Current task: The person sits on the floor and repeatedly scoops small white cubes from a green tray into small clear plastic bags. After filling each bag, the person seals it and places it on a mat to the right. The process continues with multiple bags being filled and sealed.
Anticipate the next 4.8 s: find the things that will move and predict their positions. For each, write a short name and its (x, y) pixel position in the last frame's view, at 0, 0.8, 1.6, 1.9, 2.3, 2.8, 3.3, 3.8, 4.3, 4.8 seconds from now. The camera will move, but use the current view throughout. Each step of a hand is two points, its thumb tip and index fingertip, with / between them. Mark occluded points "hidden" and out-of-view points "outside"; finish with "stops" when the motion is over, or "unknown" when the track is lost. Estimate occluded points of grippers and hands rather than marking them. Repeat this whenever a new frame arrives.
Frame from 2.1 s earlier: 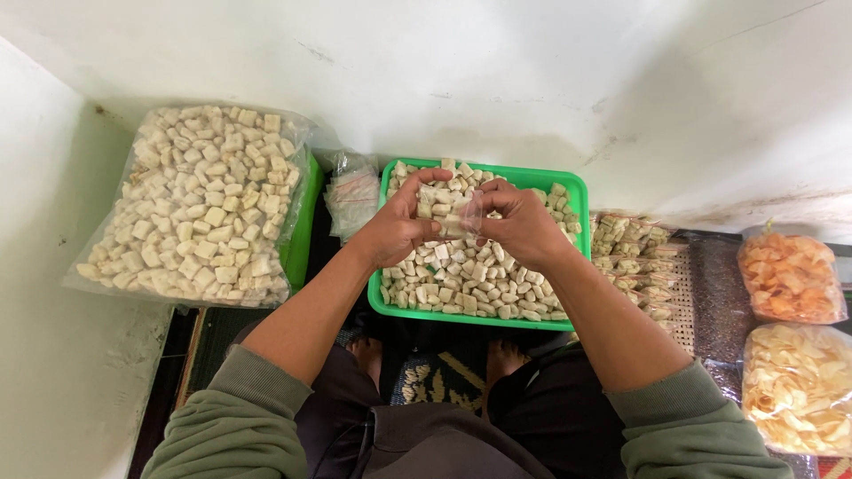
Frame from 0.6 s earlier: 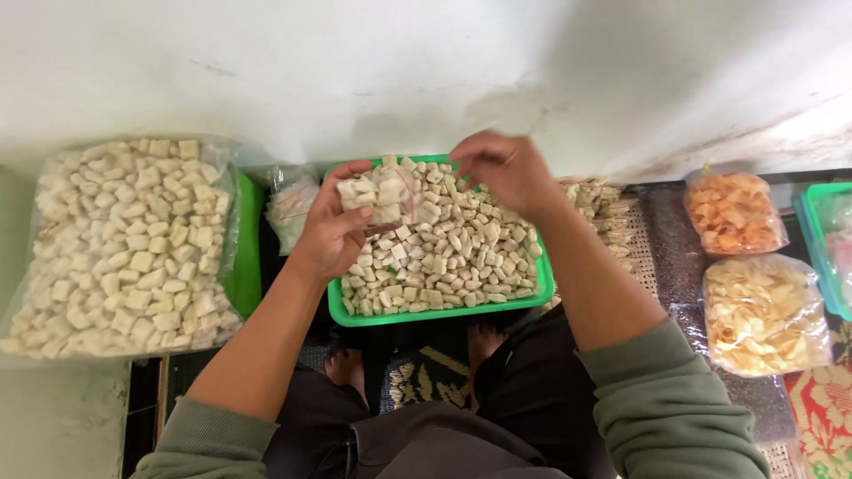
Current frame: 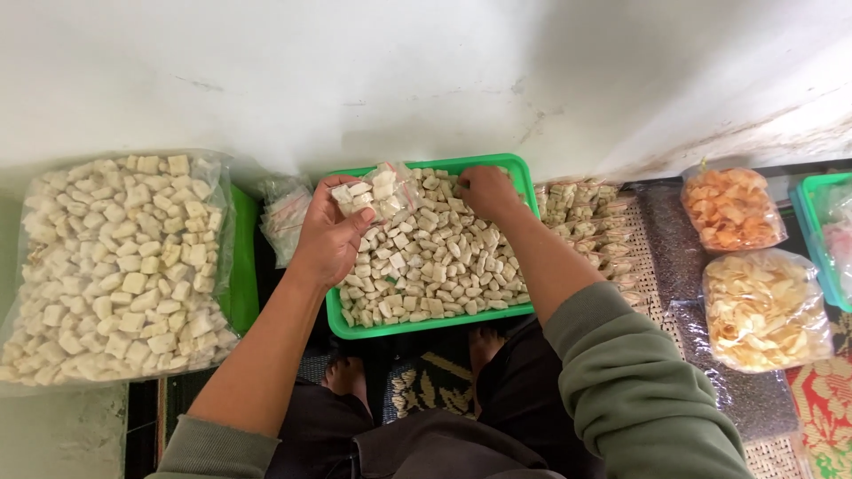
small clear zip bag of white cubes: (374, 194) (372, 191) (383, 195) (389, 199) (394, 209) (391, 209) (390, 210) (389, 213) stops
small white cube: hidden (454, 176) (439, 175) (425, 193) (411, 203) (409, 194) hidden hidden hidden hidden
left hand: (371, 212)/(353, 184) (376, 208)/(348, 169) (387, 223)/(364, 179) (396, 231)/(375, 183) (399, 230)/(382, 184) (401, 221)/(382, 181) (389, 219)/(373, 189) (387, 210)/(373, 184) (389, 214)/(381, 191) (388, 217)/(383, 192)
right hand: (463, 192)/(460, 187) (461, 174)/(458, 163) (453, 176)/(451, 162) (437, 196)/(438, 179) (421, 208)/(424, 193) (419, 202)/(424, 189) (416, 214)/(418, 205) (413, 216)/(417, 210) (407, 213)/(418, 219) (408, 212)/(409, 213)

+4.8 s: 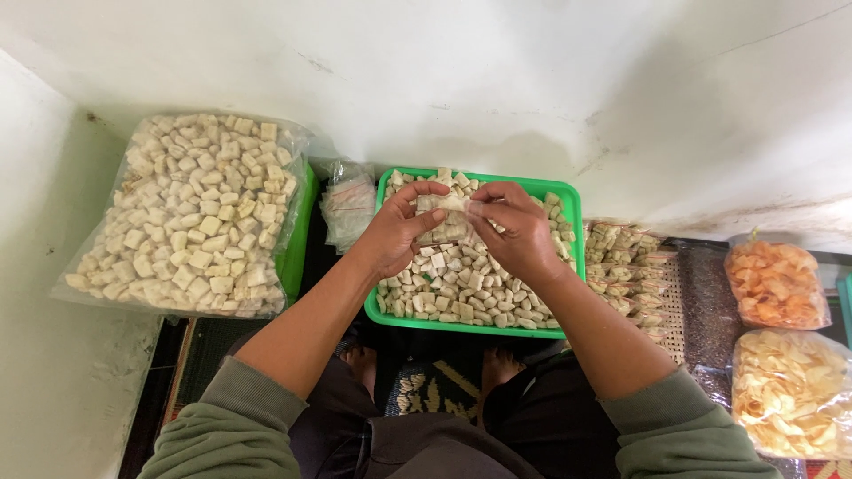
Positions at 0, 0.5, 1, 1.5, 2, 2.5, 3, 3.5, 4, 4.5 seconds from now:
small clear zip bag of white cubes: (447, 212) (445, 209) (450, 211) (450, 212) (454, 231) (450, 233) (443, 212) (446, 208) (446, 201) (450, 201)
left hand: (445, 211)/(445, 187) (444, 203)/(442, 178) (443, 211)/(440, 183) (447, 211)/(446, 182) (451, 256)/(450, 210) (464, 250)/(464, 219) (459, 230)/(451, 201) (454, 216)/(448, 191) (458, 213)/(448, 190) (463, 210)/(454, 187)
right hand: (467, 209)/(468, 210) (464, 217)/(466, 213) (469, 219)/(471, 209) (469, 218)/(466, 208) (476, 225)/(469, 228) (480, 224)/(456, 237) (553, 178)/(543, 170) (525, 209)/(520, 206) (508, 213)/(503, 205) (543, 205)/(534, 202)

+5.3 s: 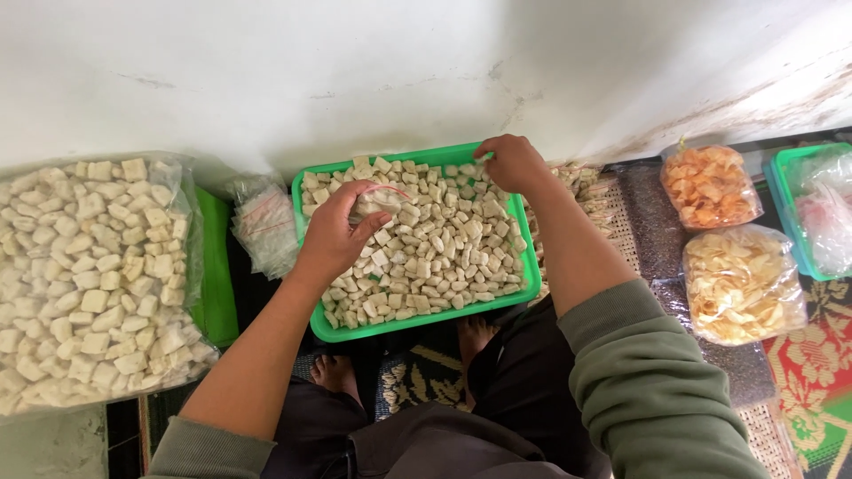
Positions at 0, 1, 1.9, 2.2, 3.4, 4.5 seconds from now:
small clear zip bag of white cubes: (379, 204) (384, 206) (388, 209) (392, 213) (398, 233) (394, 236)
small white cube: hidden hidden (480, 171) (435, 185) hidden hidden
left hand: (389, 210)/(376, 187) (396, 214)/(383, 189) (403, 222)/(386, 193) (405, 228)/(387, 194) (408, 248)/(400, 211) (403, 240)/(400, 216)
right hand: (487, 163)/(474, 159) (489, 185)/(484, 184) (487, 171)/(479, 160) (440, 199)/(439, 175) (415, 233)/(414, 224) (414, 234)/(404, 226)

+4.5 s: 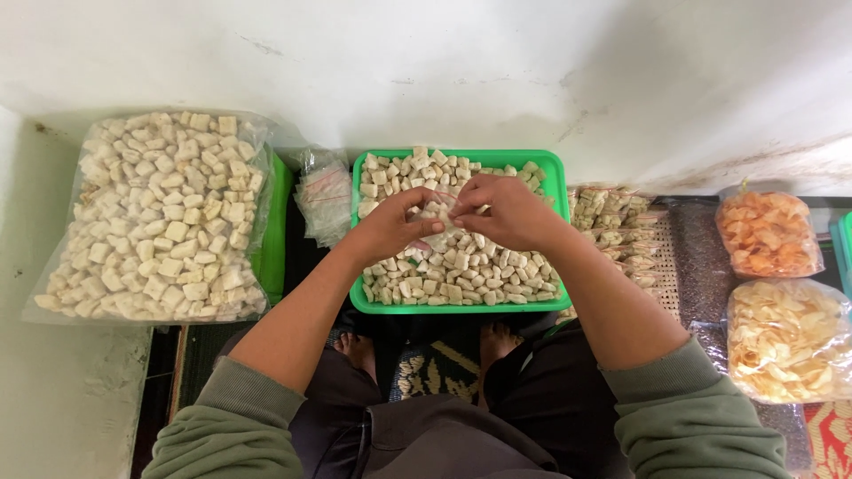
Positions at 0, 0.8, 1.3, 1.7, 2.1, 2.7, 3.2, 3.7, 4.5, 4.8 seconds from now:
small clear zip bag of white cubes: (439, 221) (438, 220) (440, 204) (440, 205) (438, 202) (435, 202) (435, 204) (436, 206) (439, 232) (438, 236)
small white cube: hidden hidden hidden hidden hidden hidden hidden (495, 182) (445, 213) hidden
left hand: (447, 225)/(447, 204) (444, 225)/(449, 202) (441, 215)/(443, 195) (443, 214)/(447, 193) (438, 211)/(443, 192) (437, 209)/(439, 191) (435, 211)/(438, 195) (439, 218)/(439, 193) (442, 240)/(443, 209) (443, 242)/(446, 210)
right hand: (459, 221)/(450, 212) (469, 211)/(450, 216) (552, 182)/(545, 180) (544, 198)/(544, 197) (530, 200)/(531, 191) (527, 188)/(537, 182) (504, 205)/(503, 199) (504, 188)/(496, 172) (450, 220)/(450, 220) (445, 225)/(445, 222)

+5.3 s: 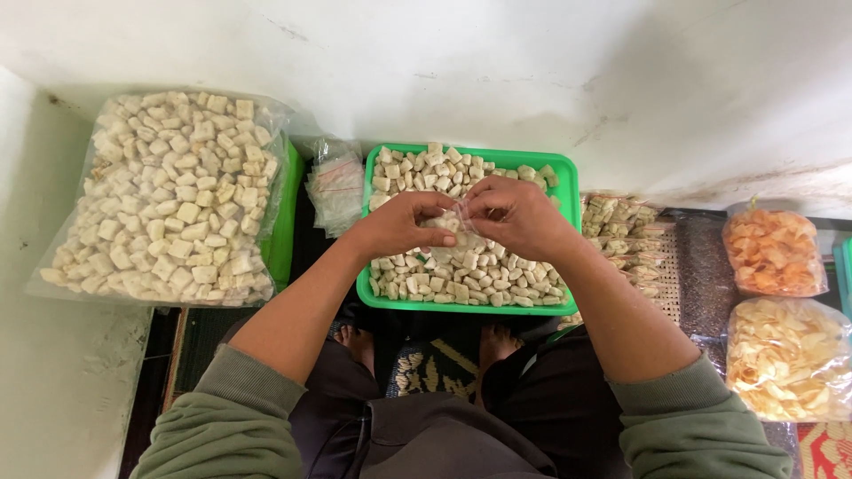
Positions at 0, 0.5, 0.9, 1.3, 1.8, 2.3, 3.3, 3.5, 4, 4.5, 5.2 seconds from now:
small clear zip bag of white cubes: (450, 226) (450, 233) (453, 229) (456, 224) (451, 214) (450, 210) (449, 211) (448, 209) (450, 207) (456, 232) (454, 238)
small white cube: hidden hidden hidden hidden hidden hidden hidden (503, 200) (499, 178) (454, 211) hidden
left hand: (461, 237)/(467, 202) (465, 247)/(471, 212) (461, 240)/(467, 213) (457, 237)/(465, 213) (453, 225)/(459, 209) (449, 224)/(451, 208) (442, 223)/(445, 205) (440, 223)/(444, 204) (448, 213)/(451, 195) (457, 235)/(465, 220) (452, 242)/(464, 217)
right hand: (467, 222)/(463, 218) (473, 219)/(456, 231) (476, 215)/(455, 229) (501, 197)/(485, 188) (532, 206)/(525, 200) (528, 202)/(525, 196) (508, 207)/(504, 199) (504, 211)/(504, 203) (504, 192)/(502, 175) (465, 221)/(463, 218) (460, 225)/(452, 225)

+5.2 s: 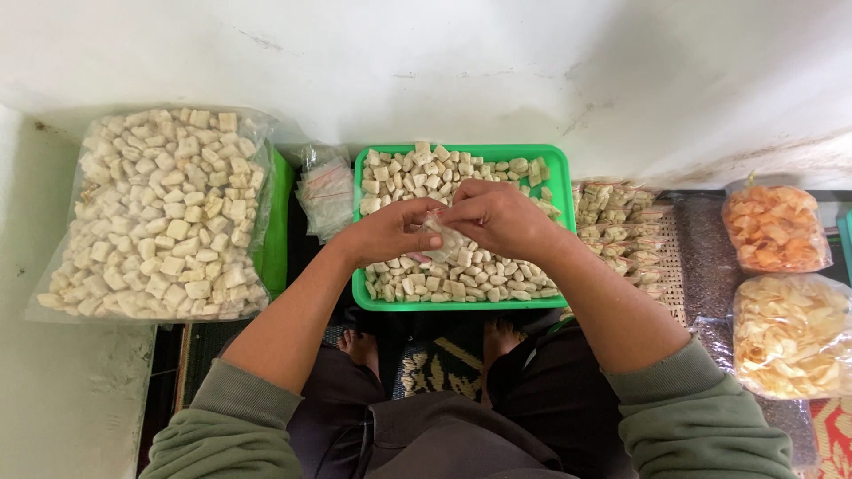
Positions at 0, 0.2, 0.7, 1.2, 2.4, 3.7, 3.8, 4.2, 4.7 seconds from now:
small clear zip bag of white cubes: (443, 237) (446, 232) (438, 226) (445, 230) (440, 225) stops
left hand: (442, 241)/(453, 215) (440, 231)/(450, 213) (443, 206)/(449, 202) (446, 230)/(450, 217) (447, 214)/(452, 204) (433, 214)/(434, 200) (432, 210)/(433, 197) (431, 215)/(432, 205) (433, 216)/(433, 206)
right hand: (448, 223)/(440, 224) (458, 210)/(439, 222) (451, 215)/(444, 211) (460, 211)/(442, 209) (456, 216)/(451, 210) (539, 189)/(537, 178) (545, 211)/(538, 199) (536, 203)/(535, 179) (539, 209)/(530, 206)

